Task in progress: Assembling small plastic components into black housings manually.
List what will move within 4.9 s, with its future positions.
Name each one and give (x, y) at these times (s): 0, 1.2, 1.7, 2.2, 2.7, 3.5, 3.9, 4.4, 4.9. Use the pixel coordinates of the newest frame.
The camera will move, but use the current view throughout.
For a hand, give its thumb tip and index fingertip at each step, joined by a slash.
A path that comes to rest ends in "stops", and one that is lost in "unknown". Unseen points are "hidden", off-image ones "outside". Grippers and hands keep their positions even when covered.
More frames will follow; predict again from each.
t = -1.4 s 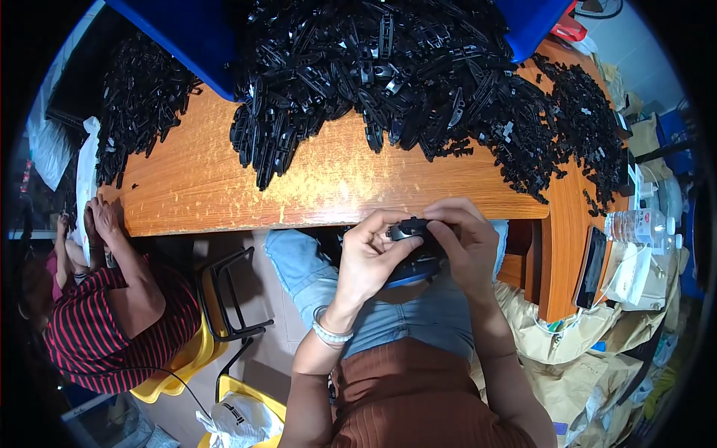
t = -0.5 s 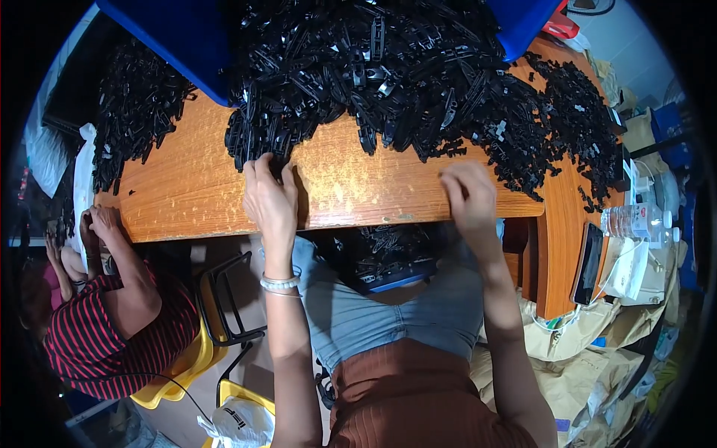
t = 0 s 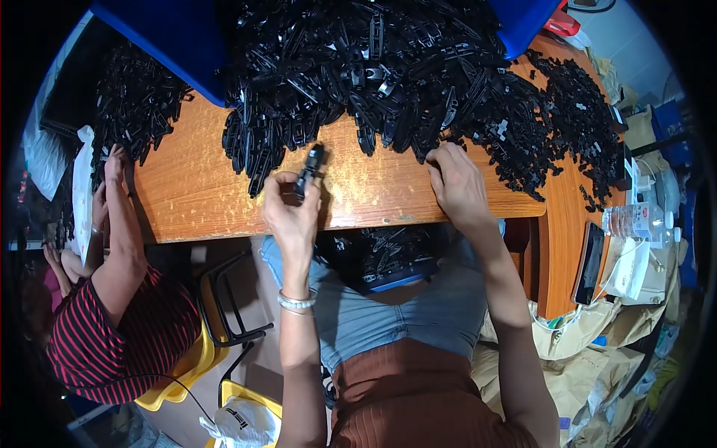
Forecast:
black plastic housing: (309, 170) (391, 230) hidden hidden hidden hidden hidden hidden hidden
black plastic housing: (258, 177) (258, 177) (258, 177) (331, 203) (390, 224) (394, 241) hidden hidden hidden
black plastic housing: (365, 134) (365, 134) (365, 134) (365, 134) (365, 134) (365, 134) (363, 130) (348, 181) (386, 207)
left hand: (311, 181)/(298, 178) (393, 238)/(383, 223) (281, 180)/(262, 167) (342, 204)/(323, 187) (394, 233)/(388, 213) (388, 241)/(392, 231) (371, 134)/(352, 130) (348, 183)/(335, 181) (383, 217)/(376, 198)
right hand: (431, 168)/(434, 161) (414, 234)/(411, 218) (433, 220)/(428, 215) (461, 162)/(457, 153) (443, 193)/(440, 183) (413, 245)/(405, 231) (459, 144)/(457, 134) (441, 186)/(435, 176) (433, 186)/(424, 173)

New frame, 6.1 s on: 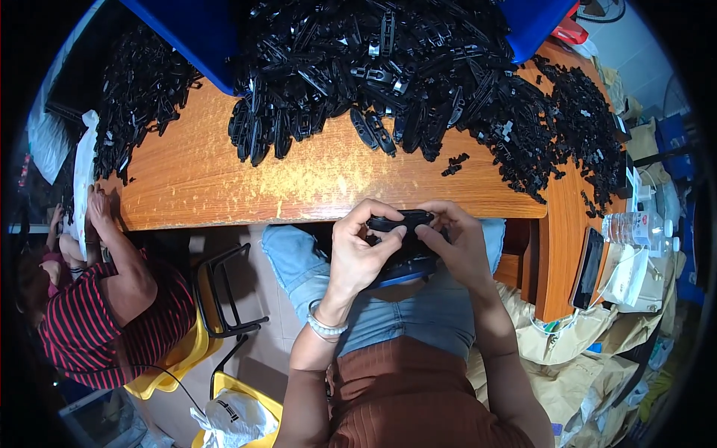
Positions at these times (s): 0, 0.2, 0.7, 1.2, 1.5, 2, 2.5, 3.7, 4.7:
black plastic housing: (363, 128) (363, 128) (360, 138) (401, 200) (400, 207) (398, 209) hidden hidden hidden
black plastic housing: (381, 133) (381, 133) (381, 133) (381, 133) (381, 133) (381, 133) (386, 138) (414, 223) hidden
small black plastic clip: (458, 159) (458, 159) (458, 161) (423, 202) (416, 204) hidden hidden hidden hidden
small black plastic clip: (451, 170) (451, 170) (451, 170) (451, 170) (451, 170) (451, 170) (451, 170) (423, 219) hidden
left hand: (399, 230)/(399, 214) (401, 230)/(405, 220) (353, 149)/(357, 127) (406, 209)/(397, 183) (406, 217)/(402, 197) (402, 217)/(399, 200) (395, 146)/(391, 142) (417, 232)/(409, 213) (409, 124)/(387, 120)
right hand: (419, 231)/(419, 210) (425, 235)/(422, 216) (471, 162)/(466, 151) (433, 204)/(430, 193) (433, 204)/(432, 199) (421, 213)/(422, 197) (439, 213)/(435, 202) (438, 220)/(434, 212) (433, 161)/(438, 149)

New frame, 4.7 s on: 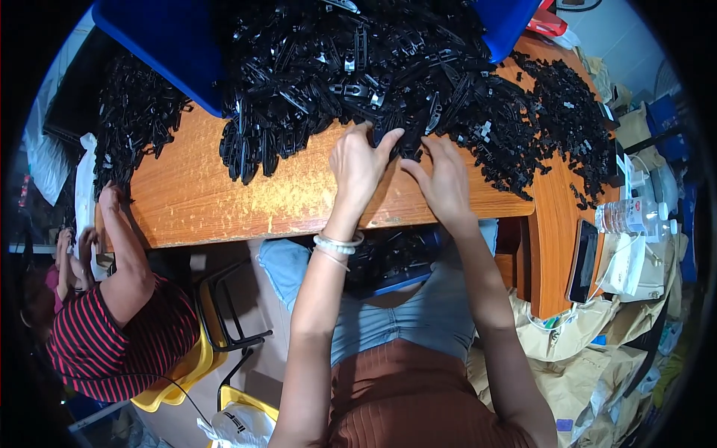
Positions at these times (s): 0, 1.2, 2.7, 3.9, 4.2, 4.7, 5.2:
black plastic housing: hidden (389, 207) (393, 227) hidden hidden hidden hidden
black plastic housing: hidden (389, 170) (389, 170) (394, 161) (396, 172) (376, 186) (373, 197)
small black plastic clip: hidden (439, 177) (407, 221) hidden hidden hidden hidden
heap of small black clips: (509, 157) (509, 157) (509, 157) (490, 148) (470, 154) (457, 163) (470, 162)
left hand: (390, 134)/(368, 132) (389, 217)/(380, 205) (394, 237)/(391, 219) (399, 173)/(390, 159) (395, 186)/(393, 176) (376, 195)/(368, 182) (364, 205)/(363, 199)
right hand: (415, 168)/(420, 156) (437, 171)/(425, 159) (422, 230)/(417, 218) (504, 129)/(512, 112) (474, 128)/(486, 115) (473, 149)/(478, 132) (411, 180)/(412, 175)

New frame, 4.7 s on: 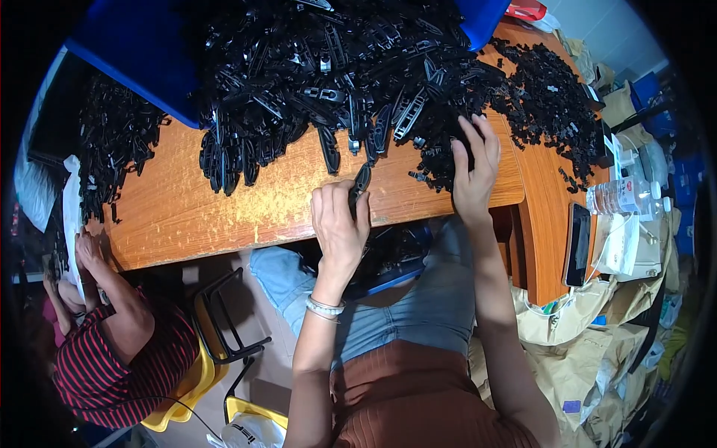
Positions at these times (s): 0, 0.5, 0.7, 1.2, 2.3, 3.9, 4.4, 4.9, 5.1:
black plastic housing: (360, 186) (358, 197) (354, 204) (365, 229) hidden hidden hidden hidden hidden
black plastic housing: (329, 150) (329, 150) (329, 150) (329, 150) (318, 169) (395, 239) hidden hidden hidden
black plastic housing: hidden hidden hidden hidden hidden hidden hidden (338, 131) (364, 183)
small black plastic clip: hidden (386, 176) (388, 183) (377, 220) hidden hidden hidden hidden hidden
left hand: (360, 196)/(352, 183) (349, 207)/(348, 200) (357, 221)/(348, 199) (370, 238)/(364, 214) (323, 172)/(315, 159) (400, 248)/(399, 230) (367, 156)/(355, 149) (340, 145)/(328, 142) (361, 195)/(354, 186)
right hand: (457, 140)/(461, 122) (395, 177)/(396, 172) (397, 176)/(388, 167) (394, 218)/(388, 209) (441, 195)/(445, 185) (409, 251)/(406, 232) (431, 225)/(429, 212) (441, 194)/(438, 180) (443, 195)/(439, 181)

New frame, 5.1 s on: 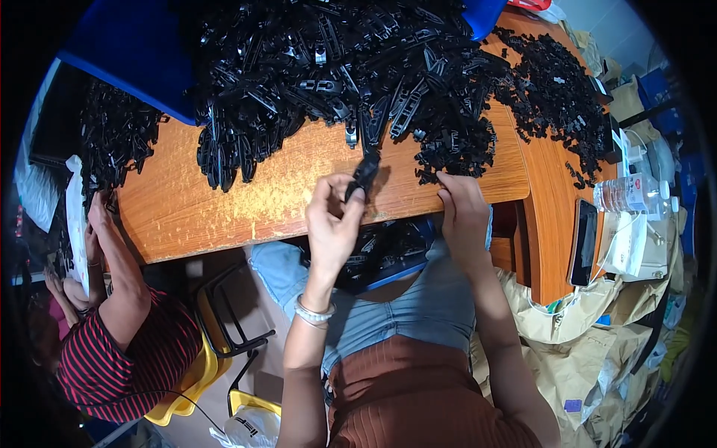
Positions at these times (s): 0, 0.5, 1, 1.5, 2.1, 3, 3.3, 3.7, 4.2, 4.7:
black plastic housing: (362, 178) (377, 208) (389, 232) (386, 237) hidden hidden hidden hidden hidden hidden
black plastic housing: hidden hidden hidden hidden hidden (356, 198) (391, 210) (373, 235) (383, 233) hidden
small black plastic clip: hidden (439, 204) (404, 223) hidden hidden hidden hidden hidden hidden hidden
left hand: (358, 190)/(351, 181) (376, 220)/(369, 202) (391, 243)/(386, 221) (387, 243)/(384, 231) (386, 142)/(371, 116) (355, 209)/(347, 191) (384, 229)/(378, 211) (389, 243)/(382, 221) (383, 243)/(381, 228) (374, 202)/(367, 185)
right hand: (444, 190)/(440, 176) (444, 206)/(438, 190) (421, 232)/(416, 220) (406, 246)/(400, 226) (430, 185)/(431, 174) (425, 191)/(425, 185) (405, 212)/(402, 200) (403, 231)/(393, 220) (399, 245)/(390, 225) (406, 239)/(396, 225)

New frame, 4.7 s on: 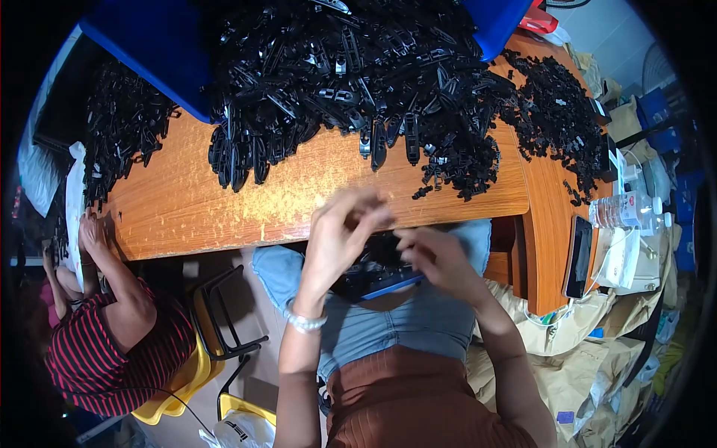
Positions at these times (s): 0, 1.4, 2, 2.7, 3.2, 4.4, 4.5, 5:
black plastic housing: (379, 143) (396, 235) (402, 245) hidden hidden hidden hidden hidden
black plastic housing: (411, 138) (411, 138) (411, 138) (395, 154) (394, 227) hidden hidden hidden
black plastic housing: (365, 138) (365, 138) (365, 138) (365, 138) (365, 138) (365, 138) (365, 138) (363, 191)
small black plastic clip: hidden hidden hidden (428, 168) (411, 220) hidden hidden hidden
left hand: (384, 210)/(378, 194) (397, 245)/(387, 232) (395, 240)/(395, 232) (392, 147)/(385, 128) (409, 236)/(405, 218) (371, 167)/(357, 165) (372, 158)/(355, 156) (361, 203)/(347, 198)
right hand: (412, 248)/(403, 234) (415, 244)/(410, 227) (414, 254)/(405, 239) (438, 169)/(435, 162) (423, 220)/(422, 214) (408, 244)/(404, 236) (417, 227)/(415, 219) (417, 187)/(422, 179)

